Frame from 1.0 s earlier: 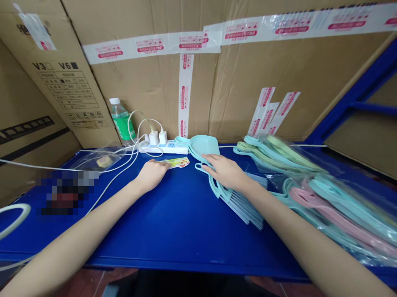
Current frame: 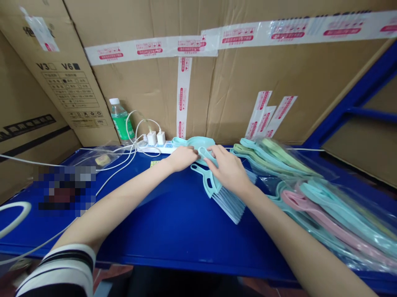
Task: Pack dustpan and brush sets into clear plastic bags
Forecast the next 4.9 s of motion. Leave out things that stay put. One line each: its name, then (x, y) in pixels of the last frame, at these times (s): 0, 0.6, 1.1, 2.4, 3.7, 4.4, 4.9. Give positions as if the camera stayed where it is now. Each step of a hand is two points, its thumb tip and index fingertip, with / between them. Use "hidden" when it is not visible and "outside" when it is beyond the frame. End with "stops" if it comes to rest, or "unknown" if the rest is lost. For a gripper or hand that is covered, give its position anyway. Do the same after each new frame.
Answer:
light blue dustpan: (200, 144) (195, 150) (179, 206) (173, 208) (171, 210) (175, 215) (176, 216)
light blue hand brush: (231, 170) (239, 165) (207, 178) (179, 200) (171, 204) (170, 208) (171, 210)
light blue hand brush: (221, 192) (221, 192) (221, 192) (223, 191) (227, 203) (227, 193) (227, 193)
left hand: (192, 158)/(194, 160) (183, 164)/(185, 168) (166, 223)/(158, 233) (150, 196)/(150, 196) (144, 202)/(145, 202) (152, 195)/(144, 203) (154, 196)/(146, 202)
right hand: (206, 158)/(204, 154) (209, 152)/(204, 146) (177, 182)/(170, 176) (195, 233)/(193, 178) (205, 229)/(195, 180) (170, 229)/(168, 189) (168, 232)/(168, 191)

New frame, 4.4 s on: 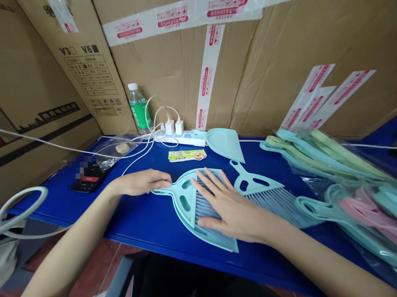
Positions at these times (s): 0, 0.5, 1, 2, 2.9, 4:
light blue dustpan: (198, 210) (199, 211) (198, 210) (191, 199) stops
light blue hand brush: (194, 203) (194, 204) (194, 204) (190, 195) (187, 193) (187, 193)
yellow-green label card: (187, 155) (187, 155) (187, 155) (187, 155) (187, 155) (199, 196)
left hand: (173, 186)/(163, 194) (174, 188)/(166, 193) (178, 187)/(166, 194) (170, 179)/(161, 186) (169, 161)/(174, 164) (183, 170)/(182, 181)
right hand: (192, 223)/(188, 181) (190, 226)/(188, 183) (192, 223)/(188, 183) (205, 188)/(200, 166) unknown

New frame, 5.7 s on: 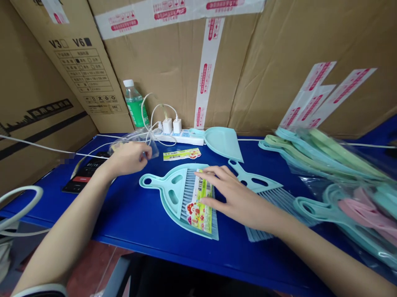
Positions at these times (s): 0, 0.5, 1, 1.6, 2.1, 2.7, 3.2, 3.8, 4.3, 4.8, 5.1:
light blue dustpan: (185, 200) (185, 200) (185, 200) (185, 200) (185, 200) (186, 200) (189, 193) (192, 187) (195, 181) (194, 183) (194, 184)
light blue hand brush: (184, 195) (184, 195) (184, 195) (184, 195) (184, 195) (184, 194) (185, 187) (188, 181) (191, 175) (190, 178) (190, 179)
yellow-green label card: (202, 203) (203, 202) (202, 202) (202, 202) (202, 202) (202, 202) (205, 191) (209, 186) (211, 180) stops
clear plastic bag: (131, 145) (131, 162) (128, 171) (132, 174) (134, 176) (135, 182) stops
left hand: (142, 159)/(147, 162) (146, 180)/(144, 182) (142, 186)/(143, 185) (134, 203)/(147, 185) (139, 206)/(150, 186) (158, 197)/(155, 190) (158, 187)/(158, 185) (160, 185)/(160, 182) (158, 174)/(150, 169) (148, 171)/(151, 172) (148, 169)/(152, 169)
right hand: (197, 197)/(190, 175) (195, 219)/(190, 181) unknown

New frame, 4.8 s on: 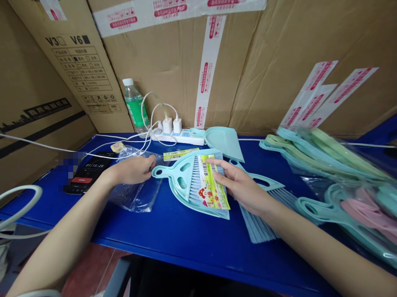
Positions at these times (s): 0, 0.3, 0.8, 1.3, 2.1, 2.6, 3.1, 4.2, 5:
yellow-green label card: (212, 182) (212, 183) (212, 185) (212, 187) (212, 186) (212, 185) (212, 184) (212, 187) (204, 186)
clear plastic bag: (136, 184) (138, 184) (145, 188) (151, 185) (151, 185) (152, 185) (156, 185) (165, 187) (167, 187)
left hand: (148, 172)/(151, 172) (148, 170)/(152, 170) (164, 175)/(164, 173) (171, 171)/(174, 168) (154, 169)/(150, 173) (154, 168)/(148, 173) (146, 161)/(144, 165) (153, 169)/(153, 172) (151, 168)/(148, 174)

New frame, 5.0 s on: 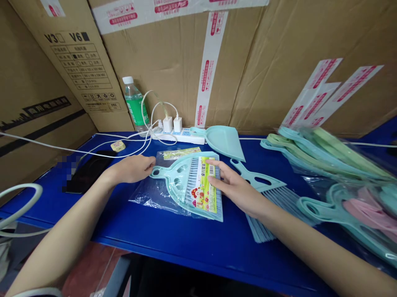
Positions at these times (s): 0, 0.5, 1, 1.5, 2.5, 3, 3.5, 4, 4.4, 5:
light blue dustpan: (192, 185) (185, 185) (172, 181) (170, 181) (170, 182) (170, 183) (171, 183) (176, 181) stops
light blue hand brush: (188, 180) (183, 180) (171, 176) (168, 176) (168, 176) (168, 176) (169, 176) (175, 173) stops
yellow-green label card: (205, 186) (197, 184) (184, 181) (180, 182) (176, 185) (175, 186) (174, 187) (177, 186) stops
clear plastic bag: (167, 186) (170, 186) (174, 188) (175, 188) (174, 193) (174, 195) (175, 196) (179, 195) stops
left hand: (151, 168)/(148, 174) (144, 166)/(142, 171) (134, 162)/(133, 169) (133, 159)/(134, 163) unknown
right hand: (204, 176)/(200, 162) (204, 175)/(200, 161) (205, 176)/(201, 162) (204, 178)/(200, 164) (209, 177)/(204, 173) (216, 179)/(209, 187) (211, 180)/(211, 188) (216, 191)/(211, 191) (210, 189)/(210, 188) (211, 189)/(210, 190)

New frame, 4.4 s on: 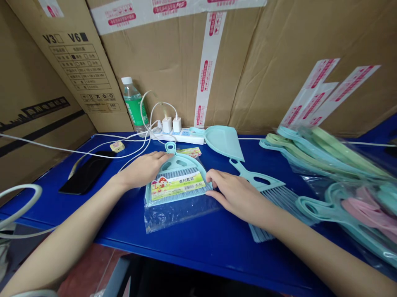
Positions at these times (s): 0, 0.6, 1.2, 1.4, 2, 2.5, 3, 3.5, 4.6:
left hand: (160, 164)/(172, 158) (161, 164)/(173, 157) (159, 163)/(169, 156) (158, 163)/(169, 156) (158, 163)/(169, 156) (158, 164)/(169, 156) (158, 164)/(168, 156) (160, 163)/(171, 157) (165, 160)/(161, 169)
right hand: (209, 189)/(209, 188) (211, 189)/(209, 190) (210, 189)/(214, 195) (206, 190)/(212, 192) (208, 180)/(210, 177) (206, 182)/(208, 173) (205, 181)/(208, 165) (208, 177)/(212, 165) (209, 184)/(201, 167)

